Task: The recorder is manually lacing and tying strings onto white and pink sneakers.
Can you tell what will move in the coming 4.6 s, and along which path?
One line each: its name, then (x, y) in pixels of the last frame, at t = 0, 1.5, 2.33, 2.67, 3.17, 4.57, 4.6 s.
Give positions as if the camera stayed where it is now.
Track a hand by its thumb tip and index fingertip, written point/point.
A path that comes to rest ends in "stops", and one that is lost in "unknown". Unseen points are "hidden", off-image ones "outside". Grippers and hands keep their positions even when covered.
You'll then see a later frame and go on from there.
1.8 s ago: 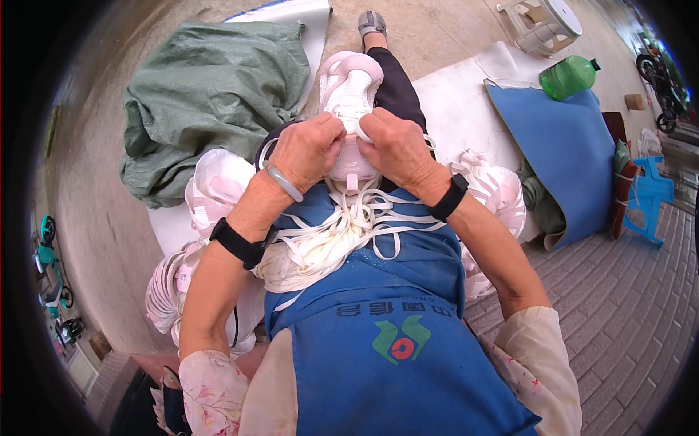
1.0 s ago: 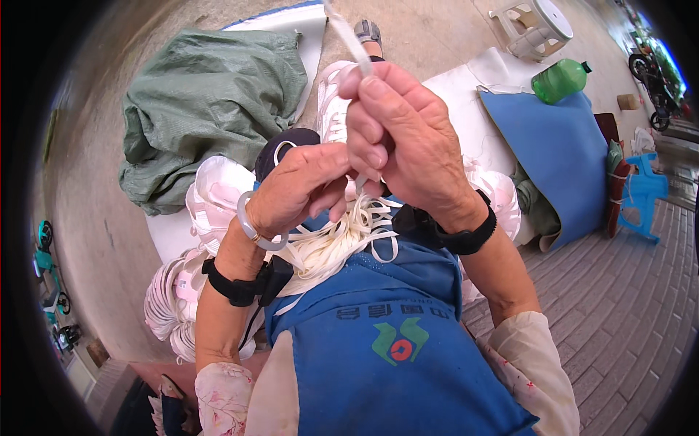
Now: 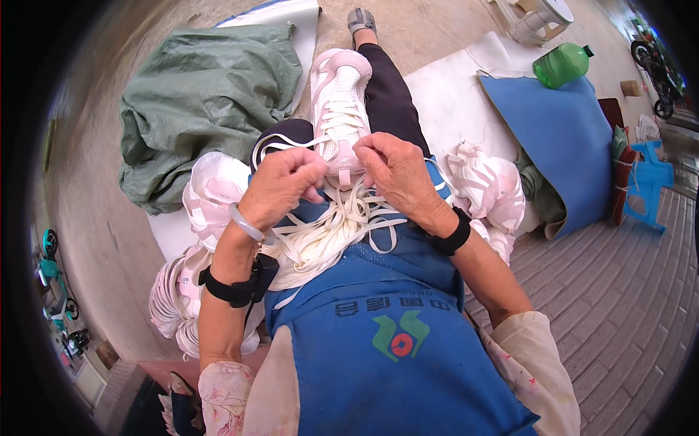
left hand: (329, 165)/(329, 176) (326, 135)/(319, 136) (330, 137)/(326, 134) (331, 136)/(327, 132) (333, 133)/(327, 129) (248, 139)/(254, 130) (271, 137)/(277, 127)
right hand: (361, 152)/(359, 146) (370, 155)/(360, 167) (358, 159)/(356, 174) (355, 167)/(352, 186) (362, 141)/(366, 140) (435, 118)/(428, 116) (420, 119)/(412, 116)

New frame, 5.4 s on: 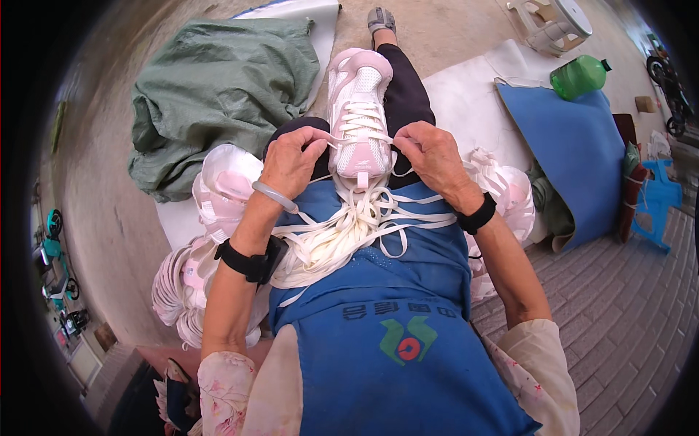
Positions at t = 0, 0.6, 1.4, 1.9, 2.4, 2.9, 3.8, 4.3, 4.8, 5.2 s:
left hand: (323, 140)/(322, 137) (326, 136)/(325, 138) (333, 138)/(327, 132) (337, 154)/(323, 146) (336, 149)/(339, 134) (345, 144)/(344, 141) (348, 167)/(347, 160) (364, 159)/(366, 149) (350, 234)/(346, 226) (327, 279)/(336, 250)
right hand: (400, 141)/(402, 140) (392, 139)/(395, 141) (390, 142)/(399, 139) (388, 159)/(394, 149) (384, 157)/(383, 143) (386, 147)/(389, 140) (392, 145)/(389, 140) (396, 146)/(397, 145) (374, 241)/(377, 237) (385, 308)/(378, 304)

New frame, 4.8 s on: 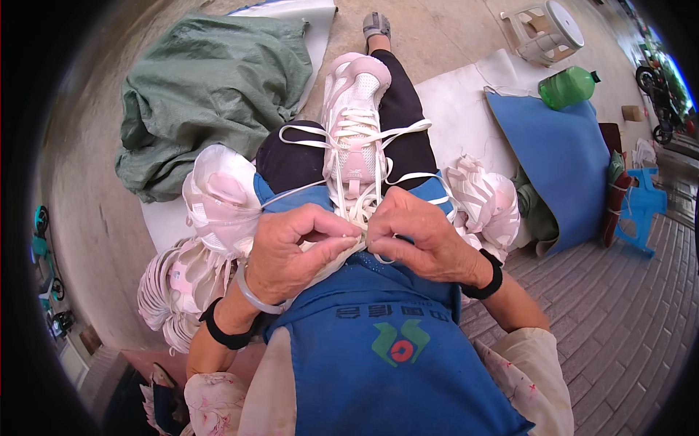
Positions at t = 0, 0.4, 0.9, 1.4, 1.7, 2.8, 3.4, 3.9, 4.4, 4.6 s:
left hand: (349, 240)/(345, 232) (331, 286)/(340, 257) (339, 158)/(362, 174) (250, 183)/(249, 205) (170, 171)/(176, 200) (301, 171)/(301, 167) (310, 168)/(302, 167) (317, 160)/(319, 161) (320, 154)/(316, 151) (323, 155)/(318, 151)
right hand: (373, 247)/(376, 243) (387, 313)/(380, 309) (382, 275)/(372, 269) (514, 166)/(500, 156) (539, 155)/(527, 147) (400, 179)/(399, 174) (400, 176)/(402, 177) (394, 156)/(395, 154) stops

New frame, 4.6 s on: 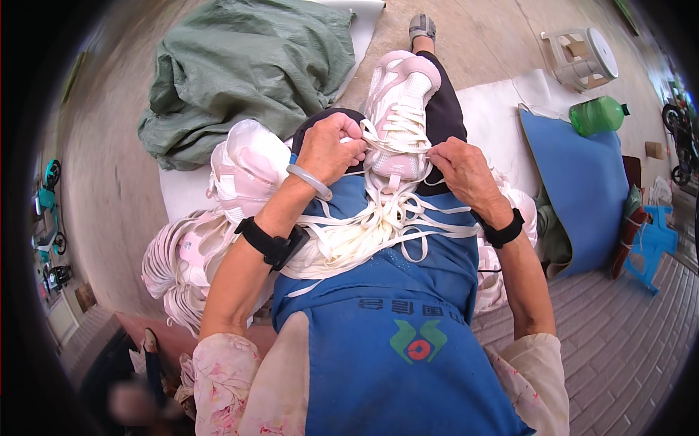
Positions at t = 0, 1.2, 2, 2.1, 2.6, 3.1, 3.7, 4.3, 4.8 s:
white and pink sneaker upper: (399, 120) (398, 119) (400, 117) (398, 116) (403, 118) (399, 115) (412, 114) (395, 117) (402, 122)
white flat shoelace: (399, 135) (394, 132) (398, 126) (397, 123) (402, 129) (399, 124) (403, 126) (387, 129) (383, 131)
left hand: (363, 146)/(359, 141) (369, 160)/(359, 145) (376, 152)/(379, 150) (377, 152)/(381, 152) (402, 111)/(398, 110) (383, 115)/(379, 115) (406, 103)/(402, 104) (400, 187)/(397, 181) (413, 193)/(394, 192)
right hand: (433, 157)/(433, 156) (420, 173)/(427, 169) (413, 171)/(418, 163) (414, 167)/(420, 159) (411, 170)/(415, 164) (414, 169)/(416, 163) (386, 173)/(381, 176) (413, 115)/(422, 116) (454, 101)/(437, 105)

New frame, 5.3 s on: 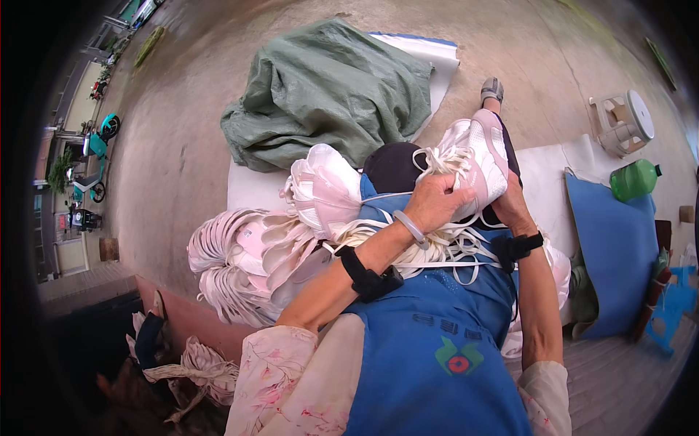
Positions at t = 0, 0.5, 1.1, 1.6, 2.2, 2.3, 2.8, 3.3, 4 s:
white and pink sneaker upper: (470, 167) (373, 133) (352, 164) (344, 164) stops
white flat shoelace: (446, 165) (350, 129) hidden hidden hidden hidden hidden hidden hidden
white flat shoelace: hidden hidden hidden hidden hidden hidden hidden (499, 228) (532, 207)
left hand: (469, 195)/(464, 193) (318, 112)/(340, 110) (352, 173)/(349, 157) (414, 152)/(412, 150) (432, 182)/(426, 171) (432, 183)/(427, 171) (435, 184)/(429, 174) (452, 194)/(450, 186) (498, 225)/(494, 227)
right hand: (495, 163)/(479, 154) (453, 194)/(462, 174) (448, 217)/(448, 215) (443, 216)/(444, 213) (438, 227)/(442, 224) (456, 212)/(462, 210) (464, 196)/(471, 193) (507, 236)/(505, 233) (562, 207)/(561, 204)

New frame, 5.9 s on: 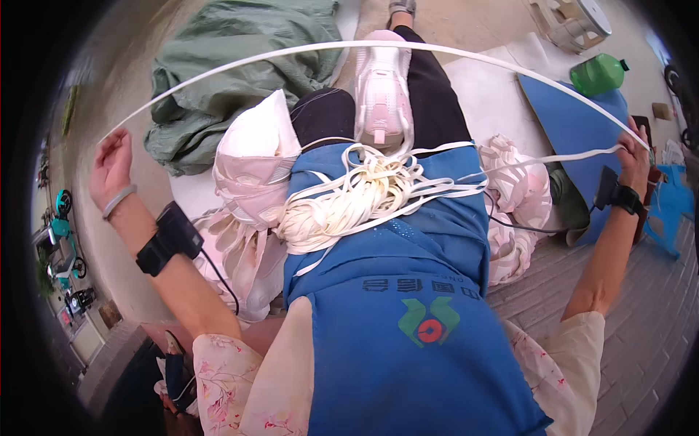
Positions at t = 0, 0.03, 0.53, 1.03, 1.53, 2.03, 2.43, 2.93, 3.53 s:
white flat shoelace: (377, 44) (390, 42) (401, 40) (437, 98) (354, 155) (397, 174) (386, 169) (388, 165) (402, 142)
left hand: (103, 145)/(100, 151) (100, 151)/(97, 157) (78, 222)/(81, 221) (78, 246)/(79, 240) (211, 87)/(221, 76) (384, 160)/(393, 157) (392, 168)/(389, 161) (380, 153)/(382, 152) (335, 136)/(335, 154)
right hand: (640, 121)/(624, 112) (638, 123)/(623, 115) (614, 47)/(587, 43) (657, 118)/(630, 101) (390, 150)/(405, 137) (405, 141)/(418, 127) (388, 133)/(402, 125) (398, 142)/(412, 119) (458, 159)/(450, 157)

